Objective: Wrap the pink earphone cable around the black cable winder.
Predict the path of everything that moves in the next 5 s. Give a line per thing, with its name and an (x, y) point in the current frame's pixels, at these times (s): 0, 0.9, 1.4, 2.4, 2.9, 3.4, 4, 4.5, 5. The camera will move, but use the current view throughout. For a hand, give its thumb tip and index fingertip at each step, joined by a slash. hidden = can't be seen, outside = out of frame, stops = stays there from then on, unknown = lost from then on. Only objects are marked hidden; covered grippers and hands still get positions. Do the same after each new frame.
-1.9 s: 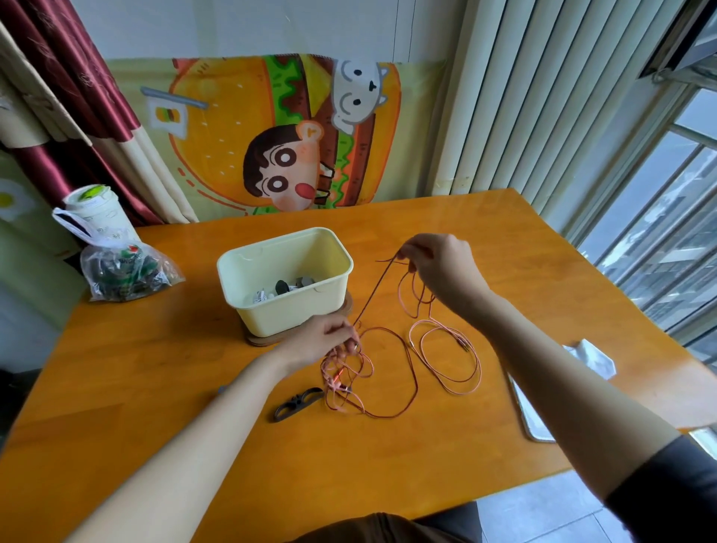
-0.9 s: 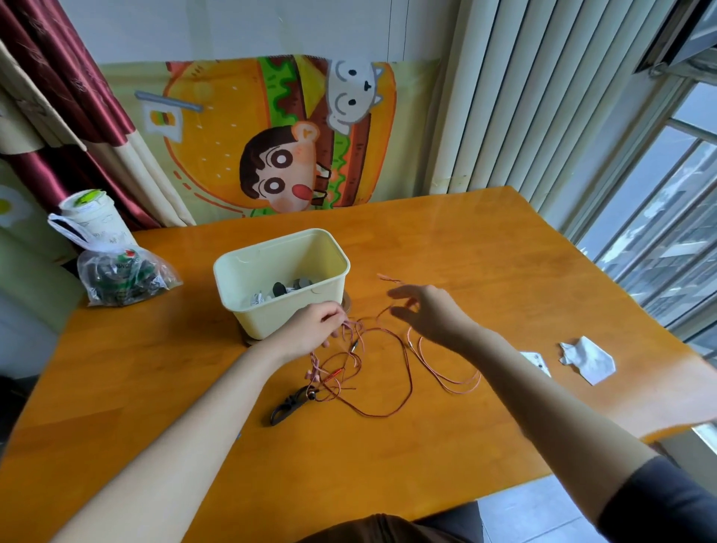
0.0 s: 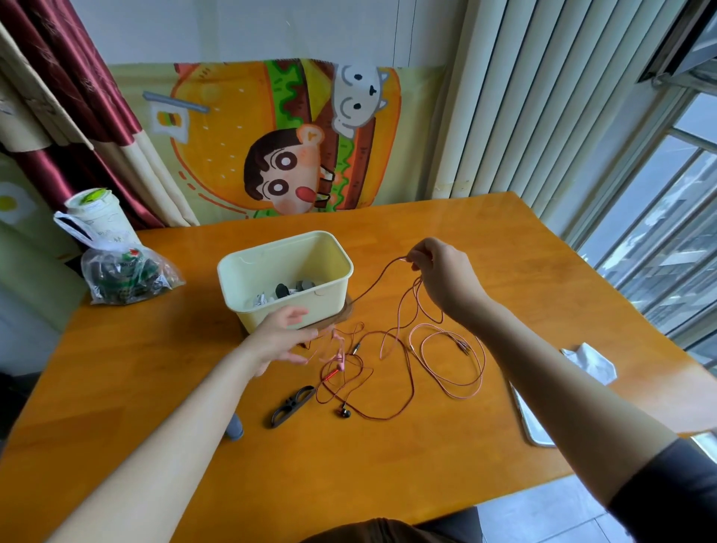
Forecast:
pink earphone cable: (409, 308) (410, 294) (378, 329) (413, 324) (417, 313) (402, 339) (395, 320) (364, 338) (371, 328)
red earphone cable: (370, 375) (370, 375) (370, 376) (360, 388) stops
left hand: (316, 335)/(309, 311) (329, 353)/(329, 369) (370, 309)/(370, 327) (339, 378)/(332, 319) (348, 334)/(354, 352) (381, 288)/(383, 310) (306, 328)/(314, 348) (353, 325)/(362, 334) (253, 385)/(239, 374)
right hand: (414, 247)/(410, 250) (457, 246)/(453, 250) (368, 300)/(364, 302) (404, 254)/(398, 266) (457, 226)/(448, 237) (375, 296)/(373, 300) (429, 292)/(431, 289) (344, 343)/(337, 314) (339, 334)/(333, 344)

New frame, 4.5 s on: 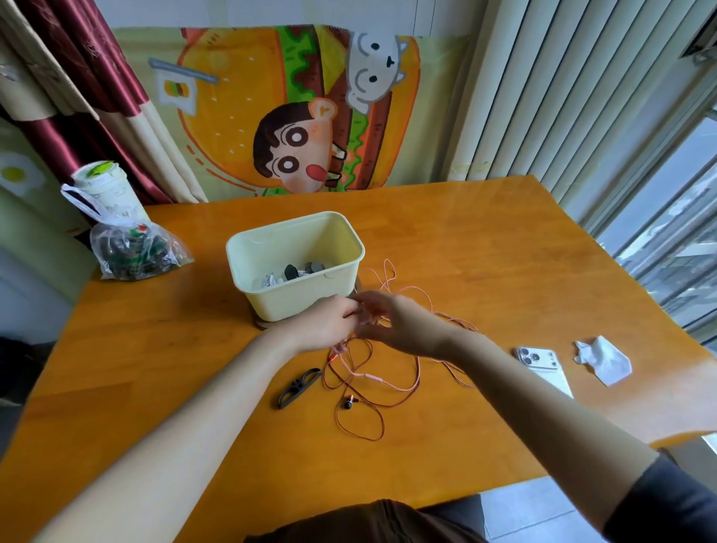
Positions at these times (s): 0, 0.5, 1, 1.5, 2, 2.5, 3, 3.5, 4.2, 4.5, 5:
black cable winder: (298, 387) (298, 387) (298, 387) (298, 387) (298, 387) (298, 387) (298, 387) (298, 387) (298, 387) (303, 379) (322, 379)
grey cable winder: (240, 403) (240, 405) (268, 364) (327, 308) (333, 305) (335, 303) (338, 298) (333, 309) (281, 366) (267, 366) (267, 366)
left hand: (365, 311)/(374, 321) (261, 366)/(247, 355) (267, 373)/(274, 379) (332, 317)/(347, 311) (338, 318)/(351, 308) (340, 306)/(354, 303) (342, 306)/(356, 295) (331, 309)/(348, 309) (276, 368)/(273, 363) (299, 382)/(293, 373) (321, 394)/(312, 390)
right hand: (355, 329)/(348, 299) (349, 319)/(343, 329) (349, 311)/(338, 321) (349, 304)/(348, 318) (359, 306)/(359, 307) (362, 295)/(359, 293) (366, 291)/(365, 299) (361, 311)/(354, 310) (357, 308)/(350, 310) (362, 313)/(356, 316) (345, 304)/(337, 311)

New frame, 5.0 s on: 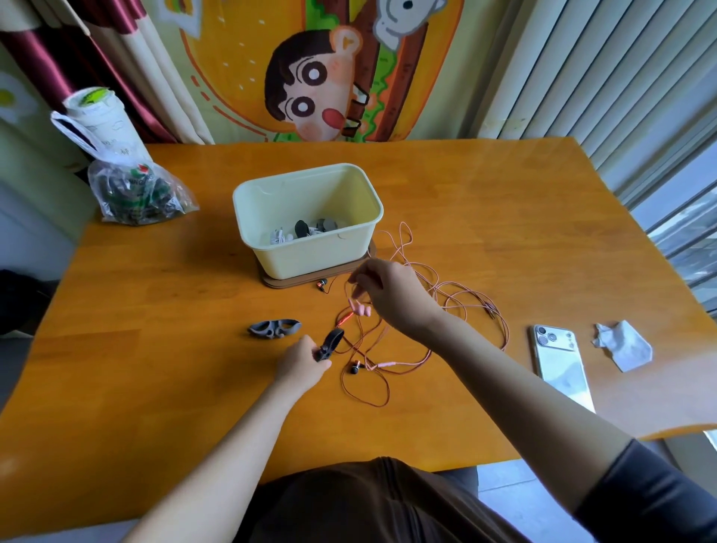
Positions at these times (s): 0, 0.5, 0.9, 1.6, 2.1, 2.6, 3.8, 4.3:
black cable winder: (329, 344) (366, 299) (372, 290) (370, 287) (377, 274) (372, 283) (378, 281) (351, 241)
left hand: (328, 358)/(318, 353) (368, 308)/(381, 316) (362, 292)/(379, 300) (358, 272)/(379, 280) (369, 275)/(376, 269) (356, 269)/(381, 274) (370, 282)/(392, 272) (349, 250)/(361, 230)
right hand: (361, 270)/(352, 276) (381, 290)/(374, 291) (377, 289)/(374, 292) (379, 303)/(381, 284) (380, 297)/(372, 272) (375, 281)/(375, 265) (402, 246)/(402, 250) (378, 274)/(375, 287)

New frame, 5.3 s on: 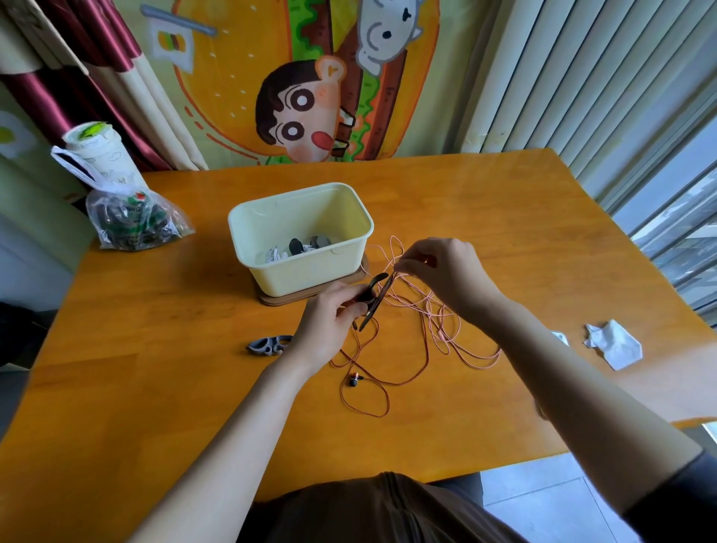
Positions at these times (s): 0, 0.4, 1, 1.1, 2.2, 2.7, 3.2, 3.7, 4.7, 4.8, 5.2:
pink earphone cable: (417, 302) (402, 294) (390, 290) (393, 294) (389, 288) (399, 293) (404, 298) (424, 310) (394, 297) (405, 305) (426, 307)
black cable winder: (373, 298) (361, 258) (340, 288) (347, 297) (351, 271) (344, 261) (365, 292) (382, 298) (358, 284) (367, 291) (380, 291)
left hand: (365, 303)/(376, 282) (358, 264)/(372, 248) (330, 289)/(337, 275) (338, 299)/(346, 281) (348, 278)/(358, 261) (339, 267)/(343, 250) (353, 294)/(353, 272) (379, 303)/(388, 287) (348, 286)/(353, 266) (355, 292)/(363, 270) (373, 293)/(388, 276)
right hand: (397, 260)/(399, 259) (388, 266)/(381, 274) (372, 285)/(380, 291) (377, 280)/(379, 280) (396, 277)/(387, 296) (376, 292)/(373, 318) (384, 280)/(382, 297) (392, 272)/(398, 272) (382, 297)/(374, 302) (390, 285)/(387, 289) (398, 263)/(406, 264)

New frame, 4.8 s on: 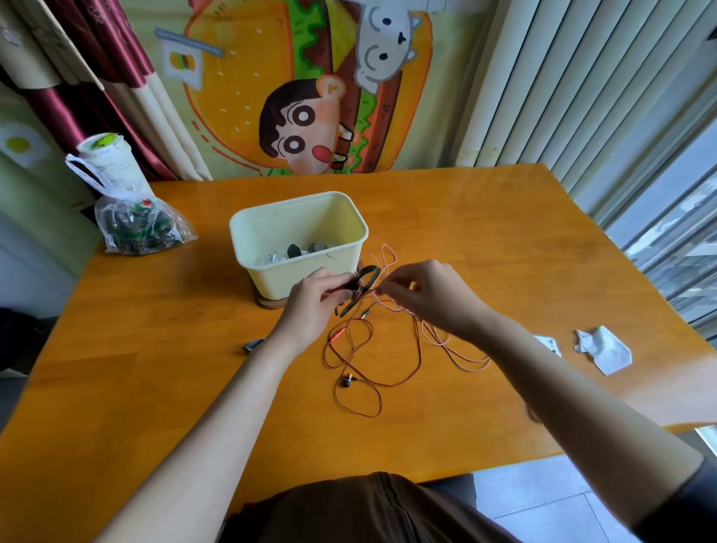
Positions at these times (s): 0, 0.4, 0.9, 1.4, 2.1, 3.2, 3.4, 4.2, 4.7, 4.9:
pink earphone cable: (394, 302) (413, 302) (378, 295) (408, 305) (391, 311) (424, 314) (424, 314) (386, 297) (412, 331) (414, 329)
black cable winder: (358, 290) (369, 286) (319, 245) (361, 283) (353, 247) (373, 312) (382, 313) (344, 256) (365, 292) (371, 297)
left hand: (348, 290)/(356, 270) (363, 288)/(377, 273) (314, 252)/(320, 235) (353, 284)/(363, 265) (350, 255)/(364, 239) (366, 315)/(375, 291) (379, 316)/(390, 292) (341, 261)/(343, 243) (355, 296)/(358, 271) (365, 303)/(370, 277)
right hand: (379, 282)/(376, 286) (386, 260)/(395, 262) (375, 284)/(370, 296) (380, 257)/(376, 257) (374, 272)/(364, 287) (403, 267)/(398, 270) (404, 263)/(400, 267) (372, 289)/(363, 288) (384, 262)/(380, 272) (392, 254)/(391, 257)

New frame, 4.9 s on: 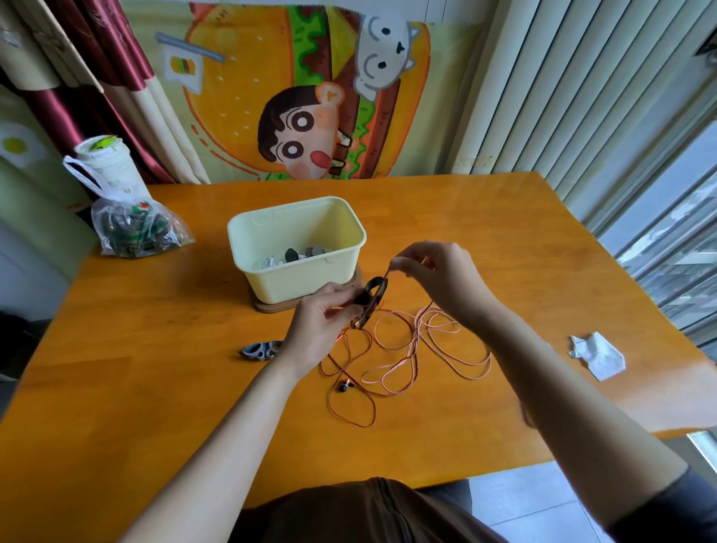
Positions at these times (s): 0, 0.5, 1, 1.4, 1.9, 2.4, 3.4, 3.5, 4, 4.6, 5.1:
pink earphone cable: (412, 334) (406, 334) (382, 331) (401, 338) (433, 334) (408, 334) (384, 331) (393, 331) (426, 330) (387, 327) (377, 328)
black cable winder: (370, 301) (367, 267) (333, 251) (353, 294) (381, 306) (357, 256) (353, 285) (354, 292) (397, 296) (359, 260) (350, 260)
left hand: (363, 307)/(369, 281) (364, 274)/(374, 257) (332, 259)/(336, 240) (342, 300)/(343, 280) (373, 313)/(383, 288) (356, 265)/(362, 247) (336, 291)/(339, 269) (333, 299)/(341, 277) (395, 298)/(409, 280) (357, 268)/(365, 250) (342, 266)/(344, 244)
right hand: (391, 258)/(390, 262) (391, 266)/(384, 283) (367, 297)/(356, 314) (376, 286)/(370, 302) (398, 258)/(403, 265) (382, 277)/(374, 297) (374, 317)/(369, 322) (391, 308)/(387, 315) (414, 275)/(412, 285) (382, 294)/(370, 305) (373, 322)/(360, 329)

